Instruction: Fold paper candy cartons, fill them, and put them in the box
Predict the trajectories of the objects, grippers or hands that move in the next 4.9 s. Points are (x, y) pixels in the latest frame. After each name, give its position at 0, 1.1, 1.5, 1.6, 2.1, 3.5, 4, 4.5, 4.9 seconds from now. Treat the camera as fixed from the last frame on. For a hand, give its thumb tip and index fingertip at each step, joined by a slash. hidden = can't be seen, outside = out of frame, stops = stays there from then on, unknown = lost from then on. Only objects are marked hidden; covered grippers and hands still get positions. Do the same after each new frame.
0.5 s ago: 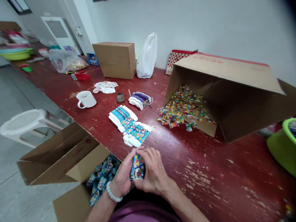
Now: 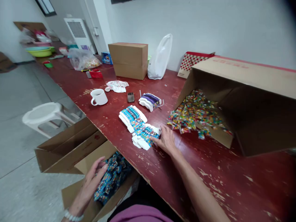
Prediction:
blue printed candy carton: (150, 134) (159, 166) (167, 162) (169, 165) (186, 188) hidden outside outside (145, 196)
left hand: (108, 163)/(107, 157) (171, 177)/(171, 178) (175, 169)/(169, 157) (177, 170)/(165, 148) (194, 181)/(187, 170) unknown
right hand: (152, 137)/(160, 127) (163, 164)/(167, 143) (172, 159)/(173, 153) (176, 158)/(179, 147) (195, 170)/(189, 172) unknown

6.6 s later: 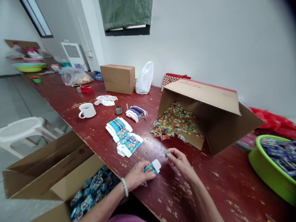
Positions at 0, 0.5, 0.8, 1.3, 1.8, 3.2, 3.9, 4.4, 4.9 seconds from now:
blue printed candy carton: (151, 170) (151, 177) (150, 177) (145, 177) (144, 178) hidden hidden hidden hidden
blue printed candy carton: (132, 142) (132, 142) (132, 142) (132, 142) (132, 142) (133, 143) (137, 184) (138, 179) (136, 177)
green-blue wrapped candy: (166, 154) (158, 165) hidden hidden hidden hidden hidden hidden hidden
left hand: (155, 176)/(153, 175) (160, 185)/(158, 173) (159, 180)/(158, 171) (147, 160)/(148, 159) (146, 158)/(153, 158) (87, 183)/(88, 182) (133, 184)/(148, 186) (143, 189)/(150, 185) unknown
right hand: (167, 153)/(166, 153) (161, 164)/(161, 158) (157, 170)/(154, 168) (153, 171)/(151, 174) (151, 168)/(150, 171) (133, 147)/(139, 140) (141, 163)/(142, 159) (140, 173)/(145, 155) (140, 178)/(138, 170)

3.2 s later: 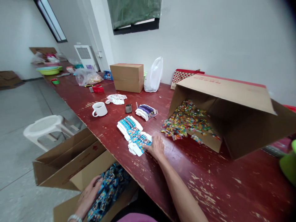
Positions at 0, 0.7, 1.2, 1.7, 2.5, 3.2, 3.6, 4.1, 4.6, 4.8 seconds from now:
blue printed candy carton: (143, 141) (153, 188) (154, 183) (151, 180) (148, 183) (152, 177) (162, 166) (159, 172) (158, 184) (160, 183)
left hand: (101, 178)/(102, 176) (149, 185)/(164, 187) (160, 191)/(166, 186) unknown
right hand: (144, 145)/(150, 138) (156, 163)/(156, 159) (155, 174)/(159, 155) (155, 178)/(152, 171) (158, 177)/(157, 180) (160, 179)/(160, 168) (168, 162)/(165, 166) (165, 162)/(164, 159) (163, 167)/(164, 165) (166, 167)/(166, 169)

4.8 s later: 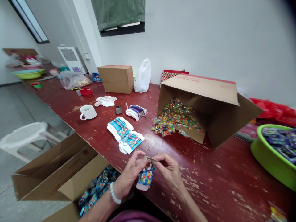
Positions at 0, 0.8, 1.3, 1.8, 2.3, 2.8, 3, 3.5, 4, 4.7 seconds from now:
blue printed candy carton: (146, 175) (144, 178) (142, 179) (144, 160) (138, 169) (133, 209) (136, 205) (143, 181) (140, 184) (137, 184)
red-blue wrapped candy: hidden hidden hidden (195, 127) (183, 148) (173, 155) (171, 155) (148, 167) hidden hidden
left hand: (148, 159)/(148, 157) (148, 159)/(156, 159) (145, 159)/(152, 160) (142, 146)/(144, 146) (141, 164)/(138, 155) (130, 211)/(132, 203) (134, 210)/(135, 201) (148, 188)/(149, 176) (140, 169)/(147, 168) (140, 167)/(143, 167)
right hand: (153, 161)/(153, 163) (148, 163)/(151, 166) (148, 168)/(147, 169) (192, 130)/(195, 125) (187, 151)/(183, 146) (173, 157)/(173, 154) (169, 157)/(168, 152) (147, 163)/(149, 162) (150, 171)/(149, 166) (144, 176)/(143, 176)

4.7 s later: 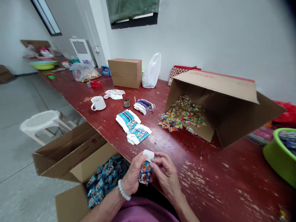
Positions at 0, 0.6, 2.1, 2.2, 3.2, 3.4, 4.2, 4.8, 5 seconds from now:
blue printed candy carton: (145, 170) (145, 172) (106, 157) hidden hidden hidden hidden hidden hidden
blue printed candy carton: (141, 133) (141, 133) (141, 135) (142, 134) (141, 136) (141, 138) (143, 156) (148, 150) (149, 150)
left hand: (149, 155)/(151, 156) (147, 155)/(154, 153) (107, 147)/(111, 149) (103, 147)/(108, 149) (135, 139)/(136, 134) (137, 137)/(138, 139) (149, 161)/(152, 162) (150, 150)/(146, 139) (151, 151)/(146, 137)
right hand: (153, 164)/(151, 164) (152, 163)/(150, 166) (138, 141)/(146, 128) (141, 139)/(148, 129) (147, 130)/(149, 130) (150, 131)/(151, 132) (145, 151)/(143, 144) (151, 145)/(150, 141) (151, 146)/(154, 139)

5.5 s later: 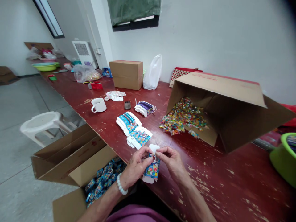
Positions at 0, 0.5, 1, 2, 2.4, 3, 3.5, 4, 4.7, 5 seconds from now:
blue printed candy carton: (152, 166) (148, 169) (148, 165) (147, 161) (149, 155) (154, 176) (150, 167) (151, 167) (151, 168) (152, 170)
orange wrapped candy: hidden hidden hidden (176, 132) (158, 157) (159, 161) hidden hidden hidden hidden
left hand: (155, 159)/(154, 156) (148, 149)/(155, 152) (148, 148)/(157, 151) (152, 159)/(148, 150) (147, 151)/(141, 145) (158, 179)/(160, 166) (150, 152)/(158, 157) (151, 150)/(157, 154) (150, 149)/(159, 150) (152, 152)/(159, 151)
right hand: (157, 153)/(158, 151) (154, 155)/(153, 156) (152, 153)/(152, 157) (175, 134)/(173, 133) (163, 154)/(163, 155) (162, 156)/(163, 156) (162, 156)/(158, 153) (156, 163)/(153, 159) (156, 160)/(154, 155) (156, 160)/(155, 161)

